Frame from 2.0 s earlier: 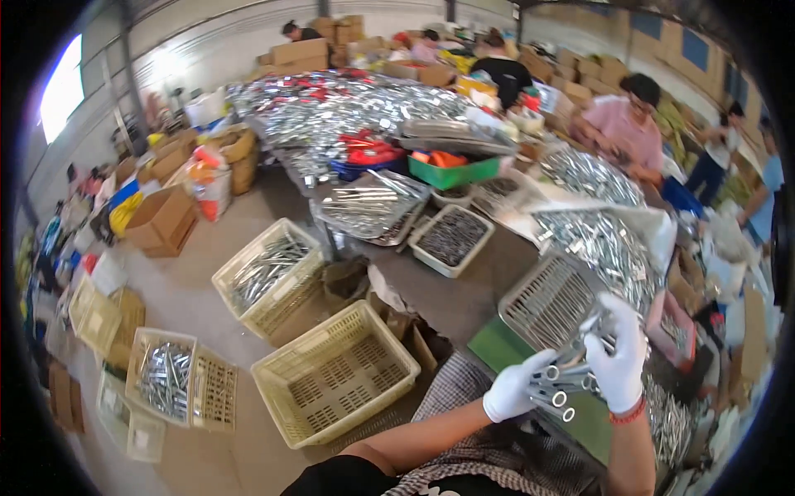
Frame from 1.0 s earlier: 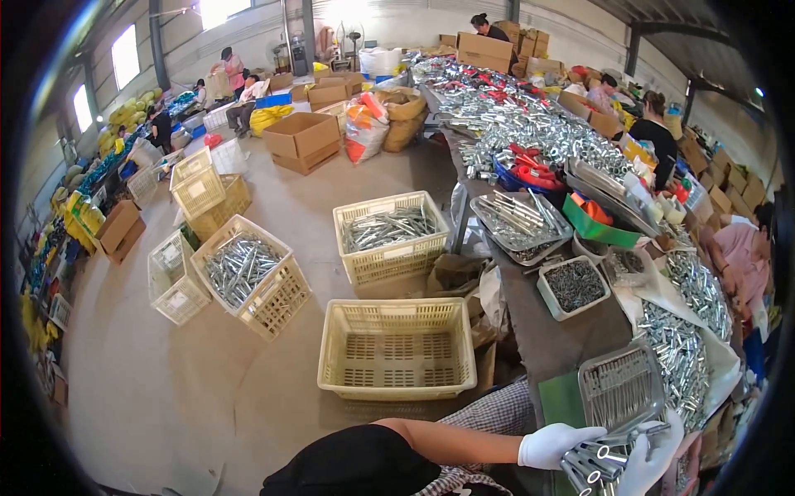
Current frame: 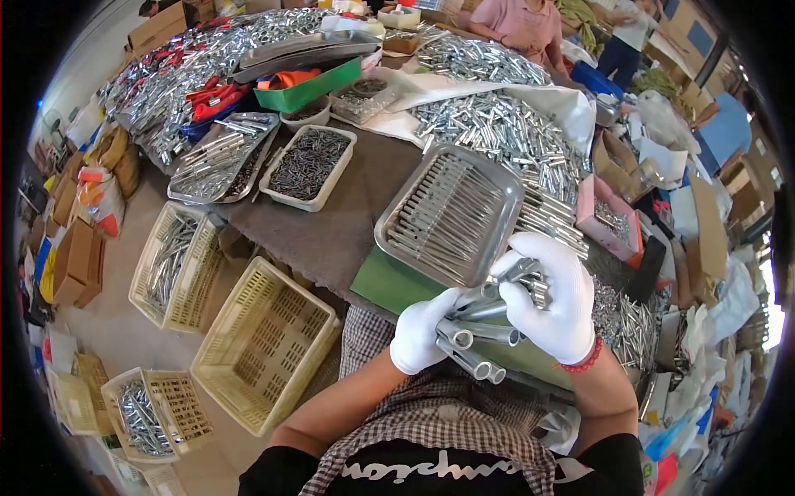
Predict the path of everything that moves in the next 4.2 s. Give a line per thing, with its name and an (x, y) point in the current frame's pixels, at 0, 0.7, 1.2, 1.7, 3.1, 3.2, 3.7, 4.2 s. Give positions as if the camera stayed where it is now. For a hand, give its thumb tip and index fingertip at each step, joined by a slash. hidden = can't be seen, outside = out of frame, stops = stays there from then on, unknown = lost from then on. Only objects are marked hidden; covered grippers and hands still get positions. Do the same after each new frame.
bunch of metal tubes: (465, 335) (460, 332) (446, 313) (441, 316) (431, 311) (439, 314) (445, 314) (458, 316)
thin metal rod: hidden hidden (438, 206) (527, 247) (493, 284) hidden hidden hidden
thin metal rod: hidden hidden hidden hidden hidden hidden (428, 221) (515, 234)
left hand: (471, 330)/(469, 292) (458, 336)/(446, 287) (440, 291)/(443, 291) (435, 298)/(439, 295) (428, 320)/(430, 277) (450, 326)/(440, 280) (452, 332)/(441, 281) (463, 328)/(449, 280)
right hand: (507, 284)/(509, 241) (436, 226)/(436, 219) (446, 215)/(453, 196) (519, 261)/(528, 228) (488, 313)/(474, 276) (504, 267)/(482, 232) (426, 228)/(432, 218) (512, 247)/(513, 189)

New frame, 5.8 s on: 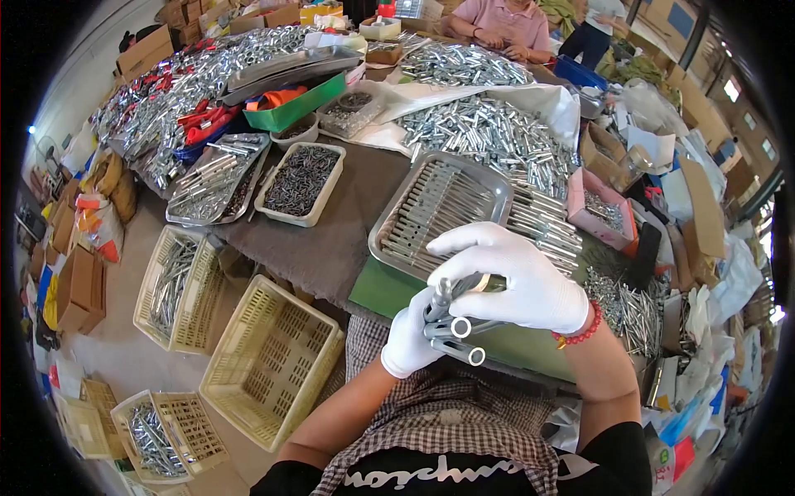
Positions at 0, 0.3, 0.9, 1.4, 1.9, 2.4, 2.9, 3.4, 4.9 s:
bunch of metal tubes: (452, 325) (449, 324) (377, 312) (395, 321) (403, 322) (403, 320) (411, 322) (435, 328) (425, 318)
metal tube with rod: hidden (474, 269) (601, 299) (618, 304) (626, 259) (599, 220) (549, 211) (538, 206) hidden
left hand: (463, 329)/(442, 283) (447, 317)/(443, 284) (372, 292)/(382, 290) (385, 290)/(387, 301) (393, 288)/(392, 300) (392, 290)/(395, 298) (399, 292)/(401, 301) (440, 337)/(432, 298) (411, 291)/(414, 301)
right hand: (458, 307)/(447, 286) (497, 266)/(494, 236) (607, 281)/(603, 277) (629, 273)/(628, 284) (638, 246)/(639, 242) (631, 214)/(627, 207) (561, 215)/(566, 212) (555, 206)/(552, 207) (553, 229)/(549, 205)

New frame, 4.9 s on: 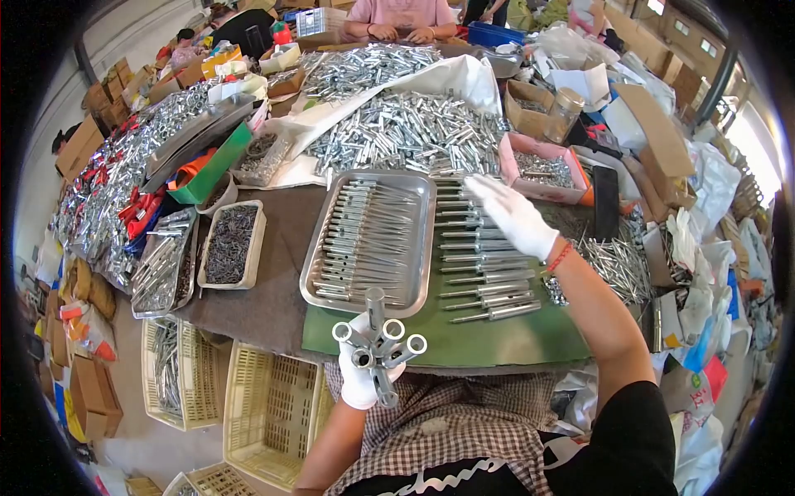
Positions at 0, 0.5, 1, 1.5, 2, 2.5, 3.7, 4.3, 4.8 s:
bunch of metal tubes: (378, 346) (373, 348) (393, 350) (400, 340) (397, 344) (394, 338) (407, 338) (411, 335) (402, 336)
handful of thin metal rods: hidden hidden (360, 255) (348, 248) (432, 265) (409, 314) (385, 212) (420, 256) (398, 316)
left hand: (354, 326)/(362, 334) (333, 328)/(362, 320) (366, 341)/(375, 323) (412, 357)/(378, 312) (366, 335)/(383, 313) (409, 352)/(381, 312) (419, 355)/(378, 308) stops
right hand: (483, 211)/(473, 187) (484, 323)/(474, 275) (364, 260)/(360, 253) (349, 253)/(350, 240) (430, 281)/(415, 232) (400, 323)/(377, 302) (368, 201)/(355, 151) (411, 283)/(382, 222) (393, 328)/(358, 311)

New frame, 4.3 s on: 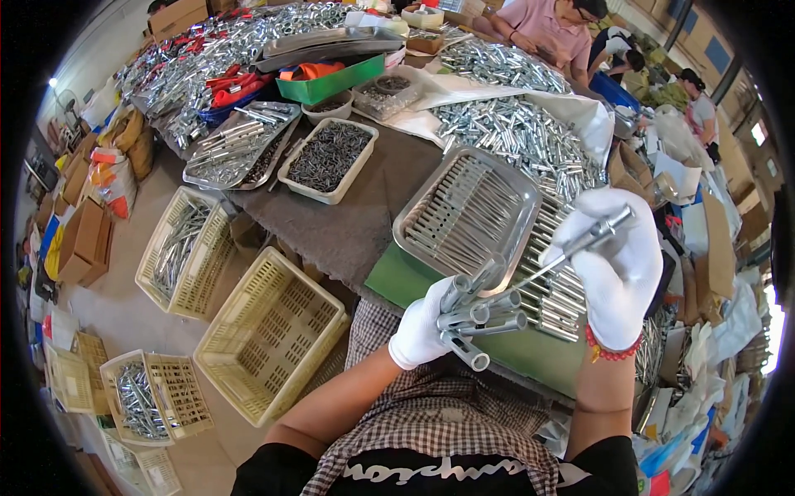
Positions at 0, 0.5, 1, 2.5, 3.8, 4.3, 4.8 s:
bunch of metal tubes: (472, 316) (466, 313) (463, 318) (457, 289) (452, 283) (421, 258) (403, 255)
handful of thin metal rods: (584, 242) (526, 285) (511, 308) (534, 259) (492, 314) hidden hidden
left hand: (470, 332)/(460, 278) (472, 334)/(460, 273) (472, 332)/(460, 275) (440, 281)/(454, 272) (466, 312)/(443, 272) (455, 267)/(475, 262) (424, 277)/(451, 272)
right hand: (562, 260)/(569, 202) (506, 295)/(500, 264) (490, 324)/(478, 289) (514, 283)/(530, 220) (485, 327)/(478, 294) (459, 339)/(470, 316) (452, 325)/(463, 313)

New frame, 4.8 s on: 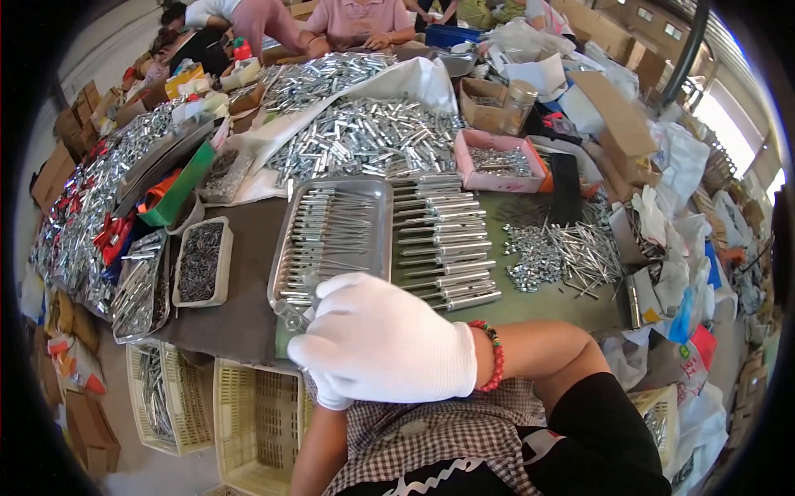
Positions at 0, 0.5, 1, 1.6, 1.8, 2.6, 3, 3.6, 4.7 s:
bunch of metal tubes: (298, 312) (302, 332) (310, 330) (319, 330) (317, 333) (523, 286) (543, 294) (538, 162) (505, 171)
metal tube with rod: hidden hidden (432, 282) (456, 295) (449, 341) hidden hidden (502, 308) (502, 308)
left hand: (325, 321)/(349, 302) (368, 327)/(331, 309) (359, 333)/(324, 308) (356, 334)/(329, 308) (355, 336)/(323, 311) (478, 318)/(445, 284) (497, 330)/(478, 287) (452, 183)/(455, 165) (397, 203)/(401, 190)
right hand: (324, 371)/(321, 360) (364, 338)/(359, 292) (412, 311)/(410, 270) (433, 317)/(436, 277) (449, 340)/(442, 316) (452, 330)/(524, 228) (473, 312)/(473, 287) (487, 174)/(486, 165) (477, 197)/(475, 193)

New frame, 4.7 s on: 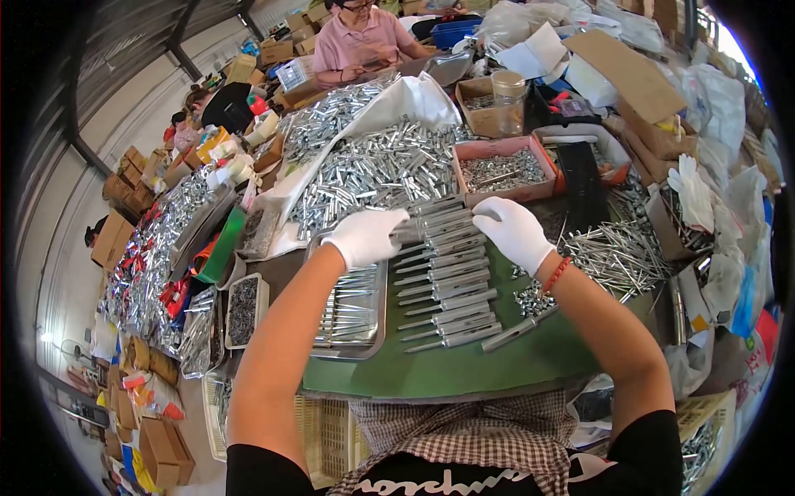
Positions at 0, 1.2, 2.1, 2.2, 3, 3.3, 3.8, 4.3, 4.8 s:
bunch of metal tubes: (435, 219) (432, 219) (448, 226) (450, 227) (434, 229) stops
metal tube with rod: (514, 331) (514, 331) (514, 331) (514, 331) (514, 331) (514, 331) (514, 331) (519, 336) (536, 332)
left hand: (397, 242)/(401, 227) (460, 239)/(461, 222) (450, 235)/(447, 225) (452, 237)/(449, 226) (446, 222)/(444, 212) (446, 236)/(441, 216) (483, 350)/(494, 314) (470, 362)/(477, 328) (518, 353)/(513, 345)
right hand: (476, 220)/(478, 214) (483, 210)/(477, 207) (472, 205)/(464, 206) (474, 204)/(465, 205) (481, 205)/(467, 207) (473, 204)/(457, 208) (470, 205)/(463, 207) (537, 317)/(531, 311) (548, 339)/(538, 326)

